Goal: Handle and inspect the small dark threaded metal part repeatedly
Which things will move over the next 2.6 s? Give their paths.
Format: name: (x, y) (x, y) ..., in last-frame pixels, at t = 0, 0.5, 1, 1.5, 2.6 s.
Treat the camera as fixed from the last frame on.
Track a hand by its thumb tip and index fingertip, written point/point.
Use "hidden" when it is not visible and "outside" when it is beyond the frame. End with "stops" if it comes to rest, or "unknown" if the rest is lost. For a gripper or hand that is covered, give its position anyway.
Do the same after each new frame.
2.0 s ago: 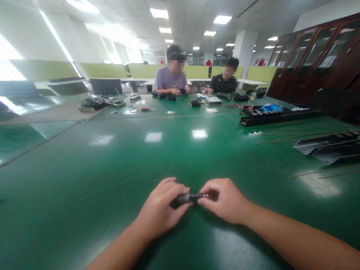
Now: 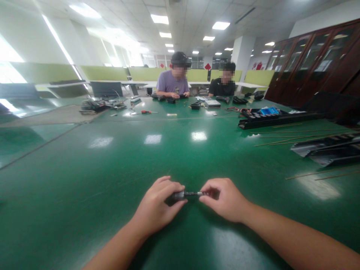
dark threaded metal part: (183, 195) (183, 194) (182, 194) (182, 194) (154, 164)
left hand: (183, 200)/(185, 192) (182, 199)/(184, 191) (183, 199)/(184, 189) (182, 198)/(184, 189) (158, 166)/(157, 162)

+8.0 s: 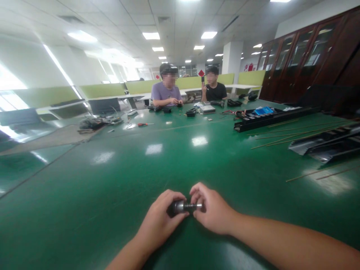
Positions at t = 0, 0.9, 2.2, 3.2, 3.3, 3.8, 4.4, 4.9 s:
dark threaded metal part: (184, 206) (188, 209) (188, 208) (190, 211) stops
left hand: (183, 211)/(185, 201) (188, 215)/(188, 206) (187, 215)/(187, 204) (191, 220)/(189, 208) (191, 220)/(189, 208) (189, 220)/(188, 209) (188, 220)/(187, 208) (188, 218)/(186, 208)
right hand: (198, 214)/(191, 198) (198, 214)/(189, 207) (198, 217)/(190, 209) (194, 216)/(192, 216) (194, 216)/(193, 215) stops

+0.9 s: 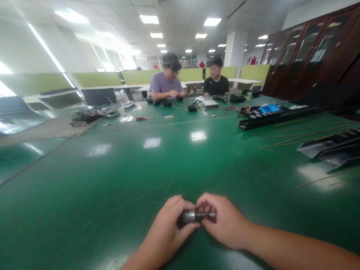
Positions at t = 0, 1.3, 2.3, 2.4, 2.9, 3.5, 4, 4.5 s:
left hand: (195, 223)/(196, 213) (194, 223)/(194, 212) (198, 229)/(196, 217) (199, 230)/(196, 217) (197, 230)/(196, 217) (196, 229)/(195, 216) stops
right hand: (206, 222)/(197, 215) (206, 225)/(197, 217) (202, 225)/(200, 225) (203, 225)/(201, 224) (203, 227)/(202, 226) (203, 226)/(203, 224) stops

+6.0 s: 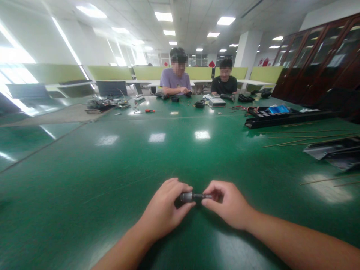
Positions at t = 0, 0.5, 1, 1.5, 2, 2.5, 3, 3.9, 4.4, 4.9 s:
small metal coil spring: (207, 197) (207, 196) (207, 195) (208, 196) (208, 195) (208, 195) (208, 196) hidden hidden (199, 204)
left hand: (191, 203)/(192, 193) (190, 202)/(190, 193) (189, 201)/(189, 192) (187, 201)/(188, 192) (187, 200)/(187, 192) stops
right hand: (205, 202)/(206, 201) (204, 201)/(206, 200) (205, 201)/(207, 200) (205, 201)/(206, 200) (205, 201)/(206, 200) (205, 201)/(206, 200) (205, 201)/(207, 200) (200, 200)/(202, 200) (200, 201)/(201, 200) (200, 206)/(196, 208)

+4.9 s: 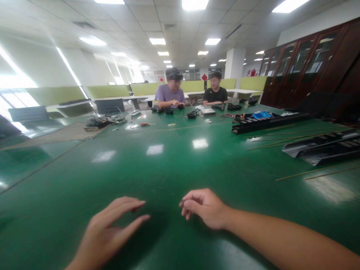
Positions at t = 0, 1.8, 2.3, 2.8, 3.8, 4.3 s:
dark threaded metal part: hidden hidden hidden (109, 192) (183, 207) (183, 208)
right hand: (182, 204)/(181, 208) (181, 206)/(177, 216) (181, 209)/(177, 217) (184, 212)/(182, 205) (195, 213)/(186, 201) (191, 215)/(187, 204)

